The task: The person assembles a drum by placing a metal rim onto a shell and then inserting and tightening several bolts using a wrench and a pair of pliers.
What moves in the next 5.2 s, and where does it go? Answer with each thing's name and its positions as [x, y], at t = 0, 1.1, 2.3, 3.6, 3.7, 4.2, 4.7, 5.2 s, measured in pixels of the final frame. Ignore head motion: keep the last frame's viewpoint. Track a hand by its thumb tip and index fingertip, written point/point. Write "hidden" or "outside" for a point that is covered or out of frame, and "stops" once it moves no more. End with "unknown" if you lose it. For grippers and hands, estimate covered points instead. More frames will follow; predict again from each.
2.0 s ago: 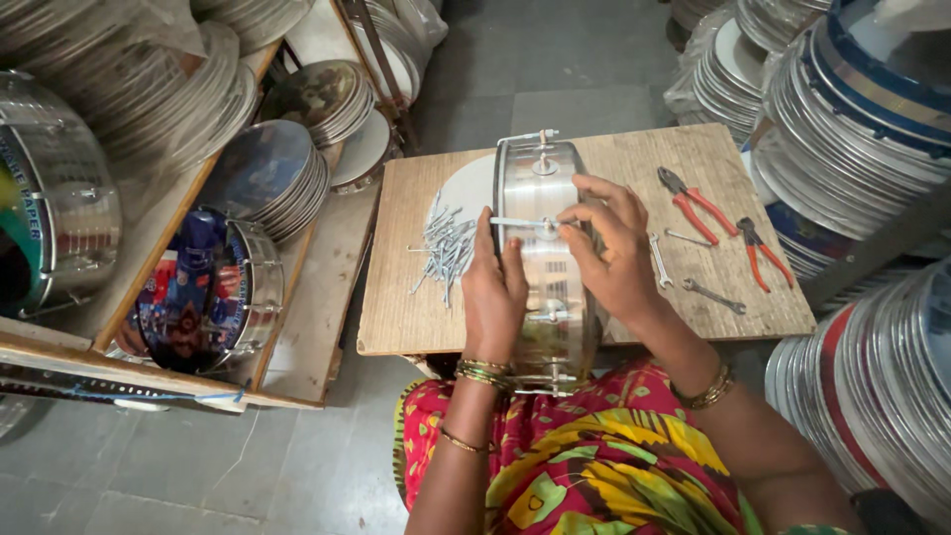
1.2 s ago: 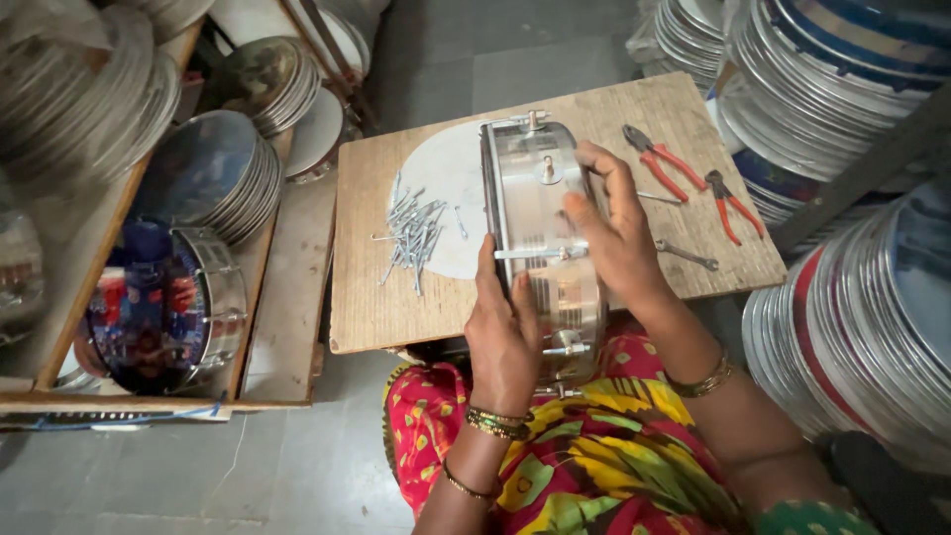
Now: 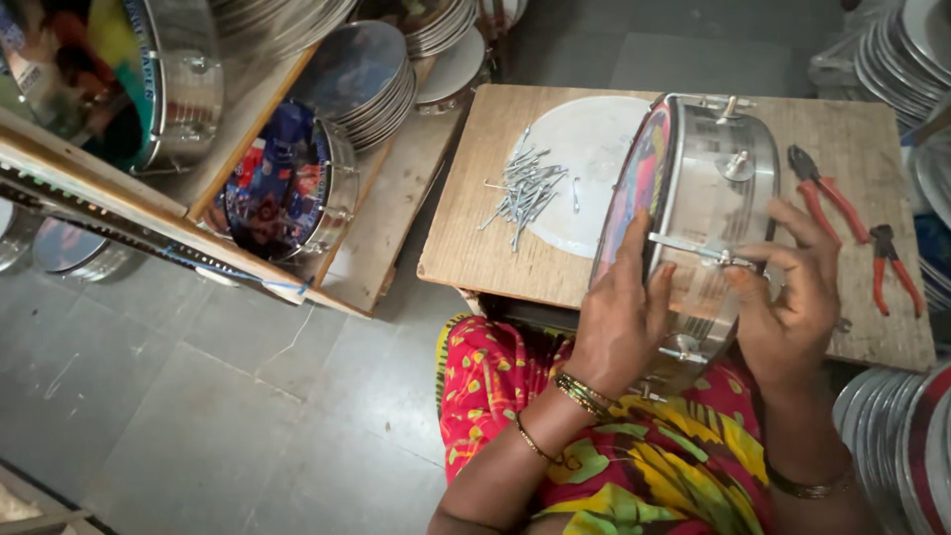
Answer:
left hand: [667, 270]/[636, 211] [665, 268]/[639, 214] [662, 267]/[638, 213] [643, 263]/[624, 215] [636, 263]/[616, 217] [677, 194]/[654, 134] [649, 220]/[624, 172] [647, 224]/[622, 180]
right hand: [725, 265]/[741, 256] [730, 256]/[746, 247] [720, 267]/[745, 247] [716, 260]/[728, 252] [705, 262]/[716, 254] [673, 294]/[685, 282] [805, 243]/[823, 227] [816, 251]/[814, 246]

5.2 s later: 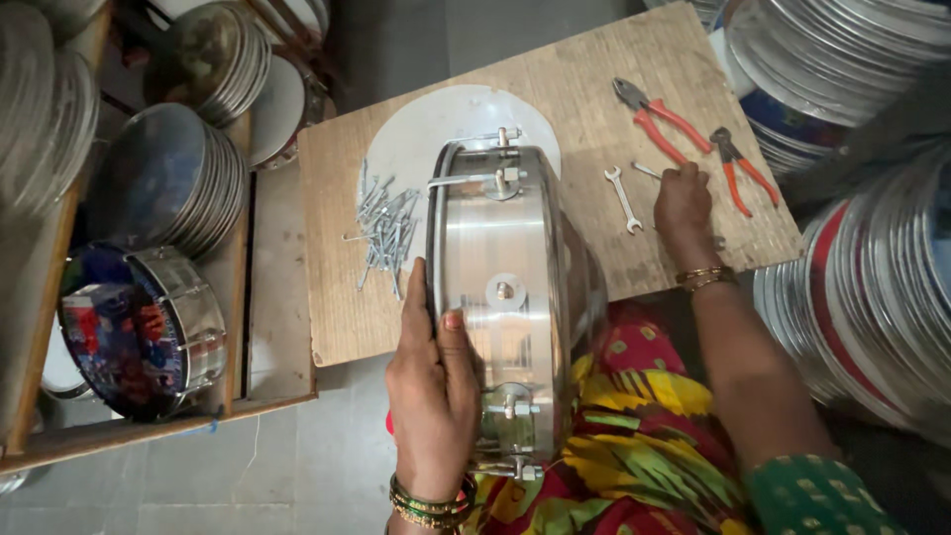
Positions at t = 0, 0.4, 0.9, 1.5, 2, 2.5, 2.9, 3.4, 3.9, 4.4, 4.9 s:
chrome snare drum: [508, 300] [505, 322] [497, 336] [509, 349] [504, 347] [497, 348] [496, 351] [485, 370] [500, 356] stops
metal hook bolt: [648, 171] [625, 202] [559, 293] [522, 321] [468, 323] [524, 291] [506, 297] [502, 297] [482, 305] [483, 299] [475, 321]
left hand: [450, 312]/[414, 265] [447, 318]/[411, 268] [450, 327]/[407, 278] [458, 332]/[410, 283] [463, 336]/[414, 287] [449, 337]/[401, 289] [453, 340]/[403, 290] [439, 344]/[394, 308] [461, 345]/[388, 302] [455, 343]/[413, 310] [458, 350]/[410, 314]
right hand: [670, 184]/[667, 179] [663, 183]/[665, 176] [598, 274]/[599, 248] [519, 332]/[527, 304] [452, 331]/[450, 303] [565, 292]/[565, 269] [547, 298]/[552, 272] [546, 298]/[547, 279] [534, 299]/[531, 288] [541, 296]/[540, 284] [535, 292]/[536, 258]

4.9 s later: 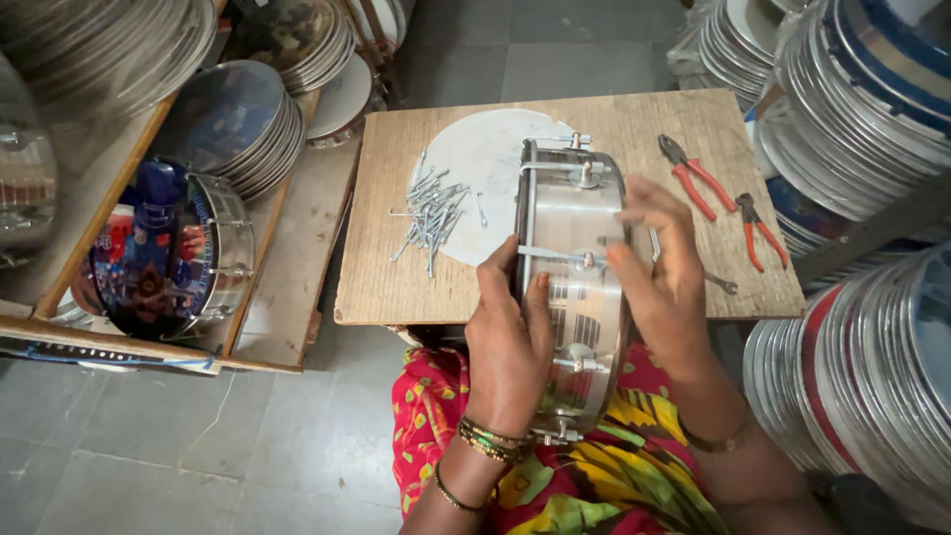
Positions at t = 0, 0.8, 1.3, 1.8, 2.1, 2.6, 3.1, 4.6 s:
right hand: [613, 246]/[621, 217] [619, 231]/[644, 178] [611, 246]/[637, 186] [612, 265]/[614, 247] [611, 265]/[612, 251] [607, 279]/[616, 255] [609, 275]/[613, 258] [591, 266]/[601, 245]

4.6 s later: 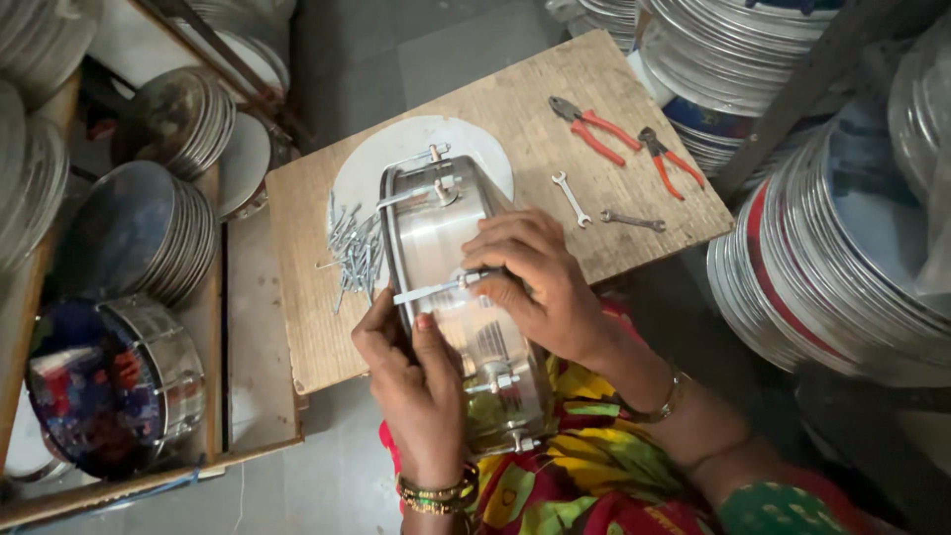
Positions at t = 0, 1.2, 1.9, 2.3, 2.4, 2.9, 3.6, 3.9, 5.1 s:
chrome snare drum: [461, 300] [465, 292] [470, 289] [474, 280] [472, 280] [463, 280] [460, 308] [452, 317] [469, 315]
metal hook bolt: [434, 290] [428, 288] [431, 273] [433, 263] [428, 257] [420, 230] [440, 282] [440, 309] [472, 333]
darker open-ended wrench: [633, 221] [633, 221] [621, 218] [627, 242] [617, 254] [600, 280] [619, 234] [579, 292] [563, 302]
left hand: [421, 319]/[391, 294] [419, 318]/[387, 296] [418, 304]/[387, 279] [422, 288]/[389, 258] [415, 285]/[384, 253] [406, 261]/[369, 238] [423, 303]/[372, 260] [428, 334]/[368, 294] [458, 353]/[402, 309]
right hand: [472, 289]/[473, 267] [464, 280]/[466, 267] [623, 219]/[618, 204] [588, 274]/[608, 230] [587, 289]/[601, 244] [602, 281]/[596, 266] [633, 214]/[643, 162] [607, 284]/[625, 249] [580, 286]/[604, 251]

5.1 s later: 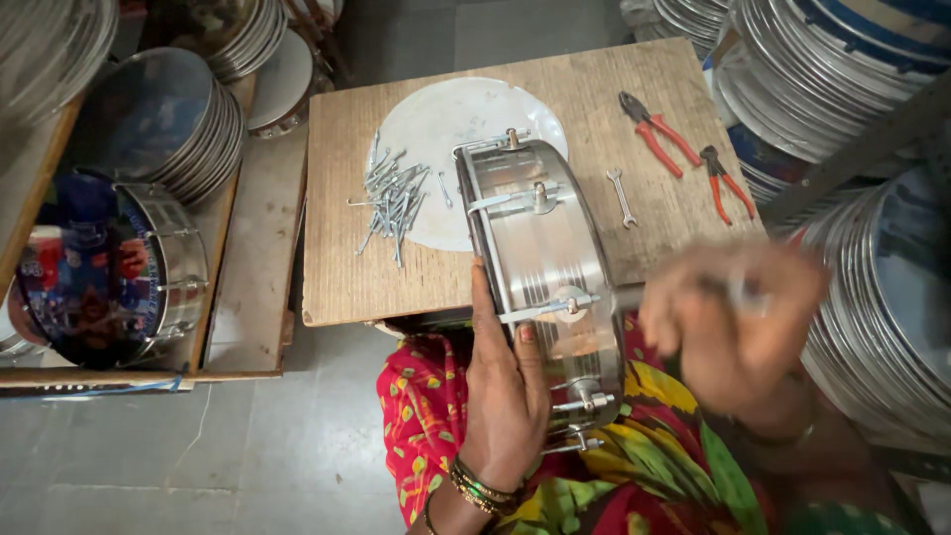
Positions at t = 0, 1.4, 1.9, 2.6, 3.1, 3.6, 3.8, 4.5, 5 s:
darker open-ended wrench: [654, 299] [585, 257] [599, 346] [631, 294] [609, 264] [610, 345] [606, 337] [601, 349] [596, 256]
right hand: [678, 286]/[721, 256] [581, 228]/[565, 197] [609, 367]/[630, 359] [634, 288]/[646, 249] [606, 252]/[597, 222] [619, 362]/[650, 349] [607, 343]/[632, 320] [614, 372]/[648, 358] [596, 226]/[583, 197]

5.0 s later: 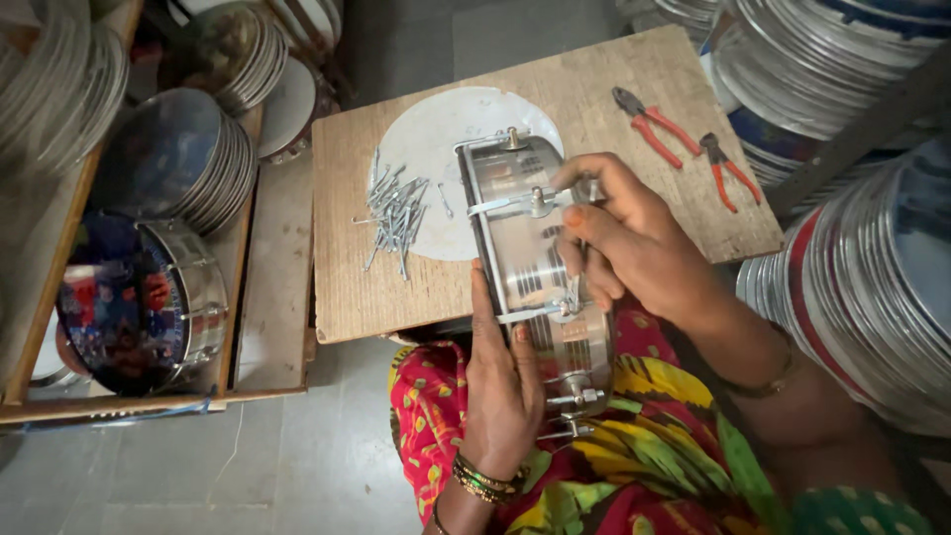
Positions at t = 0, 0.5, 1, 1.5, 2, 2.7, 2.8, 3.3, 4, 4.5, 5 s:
metal hook bolt: [535, 312] [527, 310] [531, 313] [536, 317] [530, 310] [531, 309] [529, 312] [533, 314] [533, 312] [539, 316] [530, 288]
darker open-ended wrench: [581, 250] [594, 333] [584, 253] [607, 285] [627, 316] [587, 247] [604, 256] [604, 303] [592, 336] [586, 258] [576, 226]
left hand: [516, 324]/[466, 264] [510, 323]/[460, 266] [512, 324]/[466, 267] [518, 328]/[471, 268] [512, 325]/[464, 268] [512, 323]/[464, 268] [512, 322]/[464, 268] [517, 328]/[469, 268] [515, 326]/[469, 267] [522, 328]/[473, 269] [516, 304]/[467, 248]
right hand: [579, 220]/[564, 191] [606, 341]/[616, 326] [592, 211]/[578, 183] [611, 273]/[607, 236] [641, 309]/[657, 275] [590, 205]/[573, 178] [618, 230]/[611, 191] [606, 299]/[608, 263] [602, 345]/[613, 325] [590, 231]/[572, 202] [570, 177]/[554, 167]

